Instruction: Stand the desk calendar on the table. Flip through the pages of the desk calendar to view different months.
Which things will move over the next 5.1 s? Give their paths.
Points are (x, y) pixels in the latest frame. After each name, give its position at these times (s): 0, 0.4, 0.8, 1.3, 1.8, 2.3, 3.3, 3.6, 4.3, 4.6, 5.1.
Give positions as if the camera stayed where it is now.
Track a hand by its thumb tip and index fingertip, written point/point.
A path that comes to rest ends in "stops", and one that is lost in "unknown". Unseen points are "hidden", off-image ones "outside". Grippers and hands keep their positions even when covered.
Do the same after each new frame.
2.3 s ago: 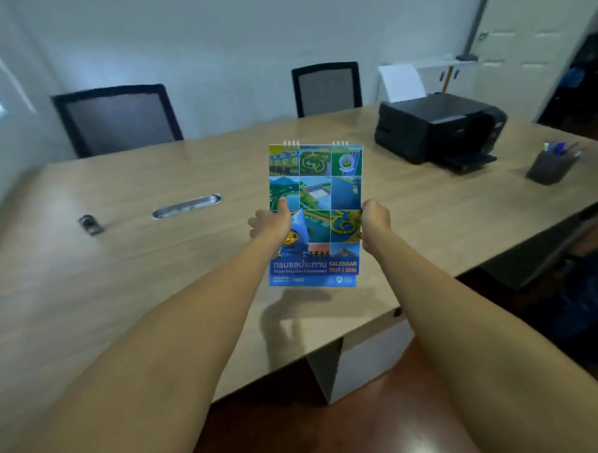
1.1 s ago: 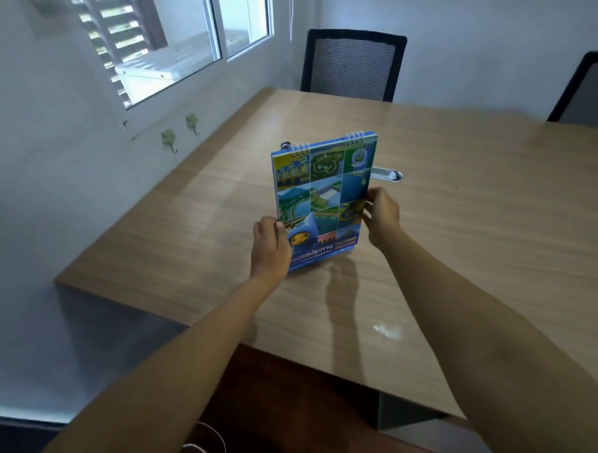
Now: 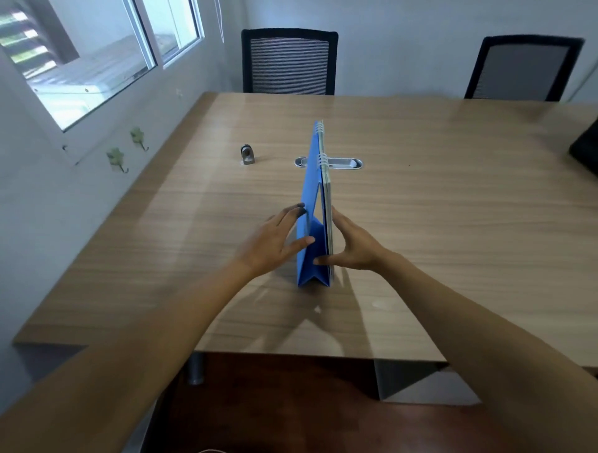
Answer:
blue spiral-bound desk calendar: (316, 207) (319, 206) (319, 208) (318, 210) (319, 203) (329, 199) (331, 203) (335, 212) (338, 214) (339, 219) (340, 208)
left hand: (312, 236)/(304, 206) (312, 234)/(303, 193) (297, 229)/(301, 191) (280, 231)/(270, 201) (338, 236)/(302, 234) (290, 198)/(291, 202) (271, 181)/(285, 197) (285, 211)/(288, 208) (287, 211)/(291, 212) (288, 176)/(287, 204) (295, 87)/(305, 110)
right hand: (313, 261)/(326, 202) (338, 253)/(335, 194) (331, 254)/(335, 199) (337, 225)/(341, 200) (367, 151)/(334, 177) (398, 183)/(367, 188) (381, 211)/(377, 202) (380, 211)/(393, 210) (397, 209)/(391, 215) (410, 195)/(396, 204) (431, 93)/(412, 91)

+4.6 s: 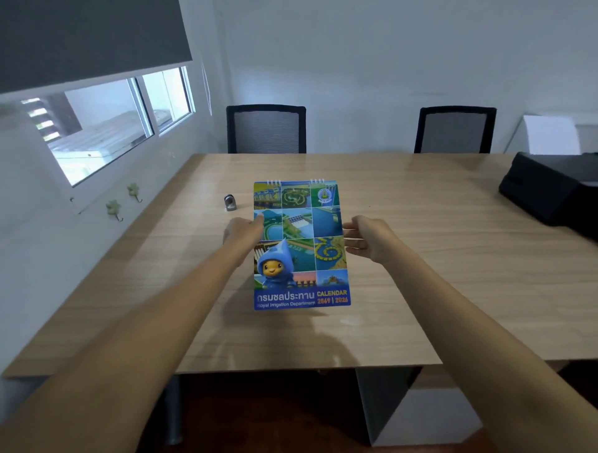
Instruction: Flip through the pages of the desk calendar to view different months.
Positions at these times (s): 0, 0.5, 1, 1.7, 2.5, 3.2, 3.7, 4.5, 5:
blue spiral-bound desk calendar: (300, 243) (298, 232) stops
left hand: (259, 211)/(258, 233) (258, 148)/(268, 163) (284, 190)/(269, 172) (245, 187)/(275, 194) (256, 138)/(269, 153) (261, 169)/(253, 182) (258, 193)/(279, 199) (278, 152)/(277, 157) (285, 181)/(274, 171)
right hand: (352, 221)/(343, 229) (347, 150)/(340, 149) (306, 191)/(320, 170) (350, 188)/(329, 198) (353, 142)/(327, 156) (332, 172)/(329, 179) (352, 185)/(325, 204) (344, 136)/(325, 155) (319, 183)/(328, 172)

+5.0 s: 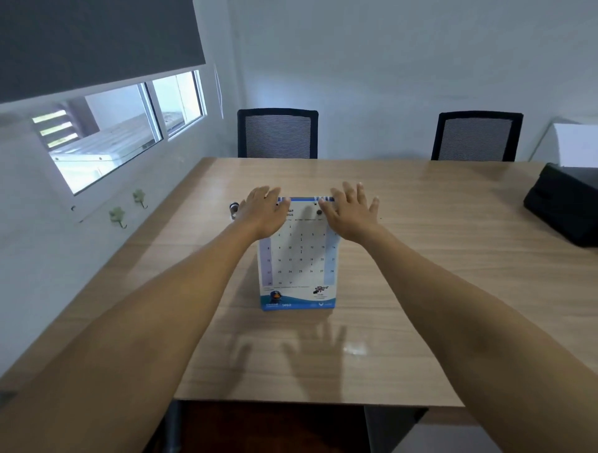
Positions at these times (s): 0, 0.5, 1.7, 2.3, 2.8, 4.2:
left hand: (286, 198)/(276, 185) (253, 203)/(273, 215) (282, 191)/(275, 190) (242, 214)/(265, 224) (249, 210)/(268, 215) (285, 201)/(270, 187)
right hand: (323, 200)/(334, 187) (350, 215)/(326, 221) (316, 197)/(327, 183) (358, 211)/(326, 223) (355, 208)/(337, 226) (317, 201)/(329, 188)

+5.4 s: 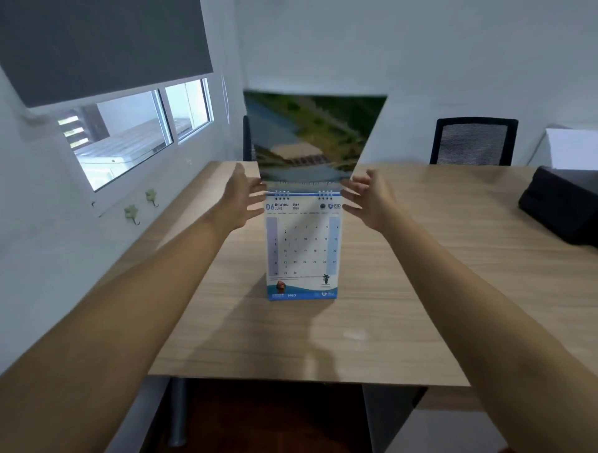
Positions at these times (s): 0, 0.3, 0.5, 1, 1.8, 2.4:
left hand: (246, 166)/(265, 185) (288, 201)/(277, 184) (294, 208)/(280, 187) (290, 216)/(276, 191) (287, 330)/(277, 310) (276, 292)/(264, 285)
right hand: (364, 174)/(345, 179) (317, 197)/(329, 180) (316, 199)/(329, 182) (321, 218)/(337, 195) (323, 332)/(330, 313) (329, 294)/(336, 282)

